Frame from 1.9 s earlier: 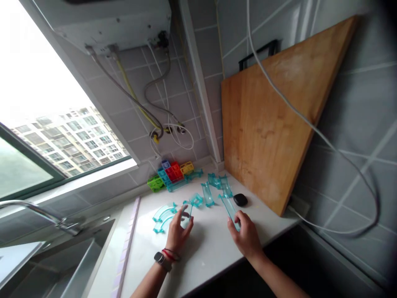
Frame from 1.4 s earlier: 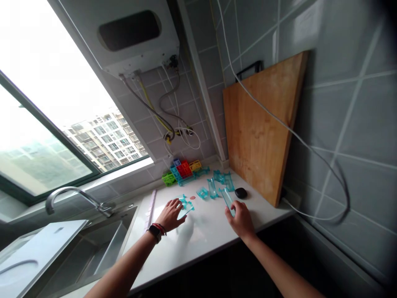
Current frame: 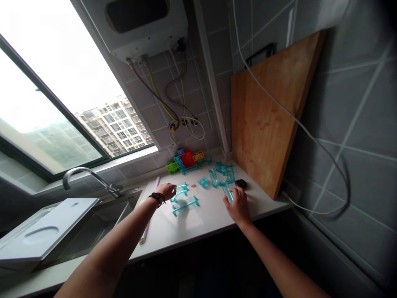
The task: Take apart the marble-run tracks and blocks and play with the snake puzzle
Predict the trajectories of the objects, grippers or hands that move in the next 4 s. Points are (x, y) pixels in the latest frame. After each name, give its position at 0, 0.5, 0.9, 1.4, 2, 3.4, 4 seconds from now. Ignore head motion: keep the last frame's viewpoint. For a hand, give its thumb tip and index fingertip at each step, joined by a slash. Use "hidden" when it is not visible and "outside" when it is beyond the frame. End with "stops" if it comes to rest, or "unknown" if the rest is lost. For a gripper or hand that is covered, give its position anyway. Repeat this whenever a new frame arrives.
straight teal track: hidden hidden hidden hidden hidden (168, 182) (176, 179)
left hand: (175, 193)/(175, 189) (190, 171)/(188, 167) (193, 168)/(191, 165) (193, 167)/(192, 163) (205, 202)/(203, 188) (170, 184)/(167, 182) (177, 180)/(175, 178)
right hand: (227, 196)/(229, 192) (231, 196)/(231, 193) (232, 196)/(230, 194) (232, 195)/(230, 195) (225, 204)/(225, 196) (211, 204)/(210, 199) (208, 207)/(209, 197)

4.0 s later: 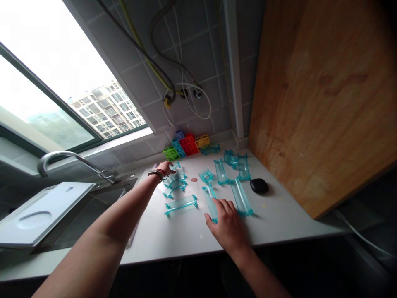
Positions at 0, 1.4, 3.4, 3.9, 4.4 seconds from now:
curved teal track: (210, 149) (213, 148) (188, 291) (155, 218) (153, 210)
left hand: (175, 170)/(173, 167) (215, 148)/(215, 144) outside (154, 213)/(155, 208) (156, 205)/(158, 200)

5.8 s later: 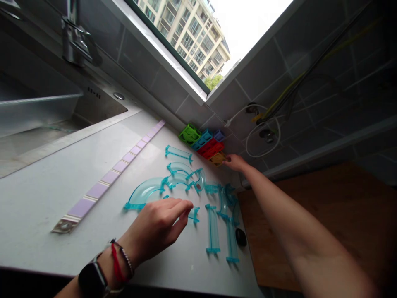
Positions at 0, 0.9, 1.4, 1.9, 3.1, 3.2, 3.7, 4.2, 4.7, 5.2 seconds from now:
yellow cube block: (220, 158) (219, 161) (220, 165) (242, 162) (225, 214) (224, 213) (232, 226) (248, 227) (235, 174) (217, 177)
yellow cube block: hidden hidden (221, 172) (243, 171) (227, 239) (226, 239) (231, 254) (232, 264) (212, 223) (208, 216)
yellow cube block: hidden hidden (215, 167) (233, 164) (204, 215) (202, 215) (207, 223) (209, 231) (191, 208) (185, 200)
yellow cube block: hidden hidden (217, 174) (235, 173) (206, 242) (205, 242) (207, 256) (207, 262) (194, 231) (188, 224)
left hand: (186, 213)/(192, 211) (186, 210)/(191, 210) (185, 210)/(191, 209) (193, 194)/(191, 196) (222, 237)/(209, 205) (221, 237)/(208, 206) (226, 251)/(210, 213) (227, 264)/(215, 220) (208, 223)/(196, 200) (199, 205)/(191, 197)
right hand: (223, 162)/(225, 159) (216, 157)/(218, 154) (220, 163)/(222, 160) (238, 164)/(243, 158) (227, 216)/(225, 211) (227, 217)/(224, 210) (238, 228)/(239, 203) (257, 221)/(245, 209) (236, 172)/(237, 170) (222, 170)/(223, 166)

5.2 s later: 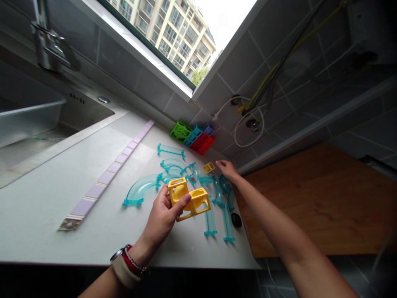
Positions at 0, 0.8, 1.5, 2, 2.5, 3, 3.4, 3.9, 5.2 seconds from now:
yellow cube block: (200, 201) (209, 224) (240, 177) (219, 200) (204, 199) (203, 201) (204, 202) (201, 201) (196, 233)
yellow cube block: (179, 190) (181, 198) (159, 179) (158, 179) (153, 175) (157, 178) stops
yellow cube block: (183, 210) (184, 226) (165, 198) (165, 197) (159, 194) stops
left hand: (190, 192)/(184, 188) (178, 192)/(190, 196) (151, 170)/(165, 171) (154, 172)/(166, 173) (147, 168)/(160, 170) (150, 170)/(163, 171) stops
right hand: (214, 161)/(215, 158) (215, 245)/(209, 223) (235, 177)/(235, 175) (211, 207)/(220, 203) (202, 204)/(206, 200) (203, 207)/(203, 195) (205, 207)/(202, 192) (200, 198)/(198, 202) (200, 230)/(195, 233)

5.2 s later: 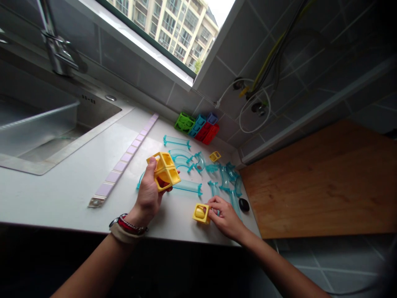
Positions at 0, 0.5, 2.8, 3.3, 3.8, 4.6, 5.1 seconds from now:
yellow cube block: (202, 213) (226, 226) (224, 224) stops
yellow cube block: (161, 162) (164, 163) (243, 297) (284, 198) (255, 189) (251, 203) (252, 202)
yellow cube block: (167, 178) (169, 178) hidden hidden outside (185, 238) (206, 213)
right hand: (206, 210)/(201, 212) (231, 227)/(231, 230) outside/(236, 257) (286, 202)/(285, 197) (259, 195)/(260, 186) (257, 213)/(246, 206) (256, 210)/(247, 206)

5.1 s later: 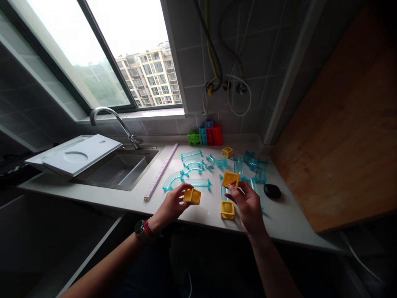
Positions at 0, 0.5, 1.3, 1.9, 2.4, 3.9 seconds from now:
yellow cube block: (192, 196) (199, 198) (203, 194) (206, 191) (205, 192) (199, 191)
left hand: (196, 201)/(194, 191) (202, 207)/(197, 192) (205, 198)/(205, 189) (204, 199)/(205, 181) (203, 197)/(205, 186) (199, 197)/(205, 184)
right hand: (231, 186)/(231, 186) (228, 185)/(226, 185) (233, 185)/(231, 185) (236, 183)/(234, 183) (239, 183)/(240, 173) (228, 190)/(231, 176)

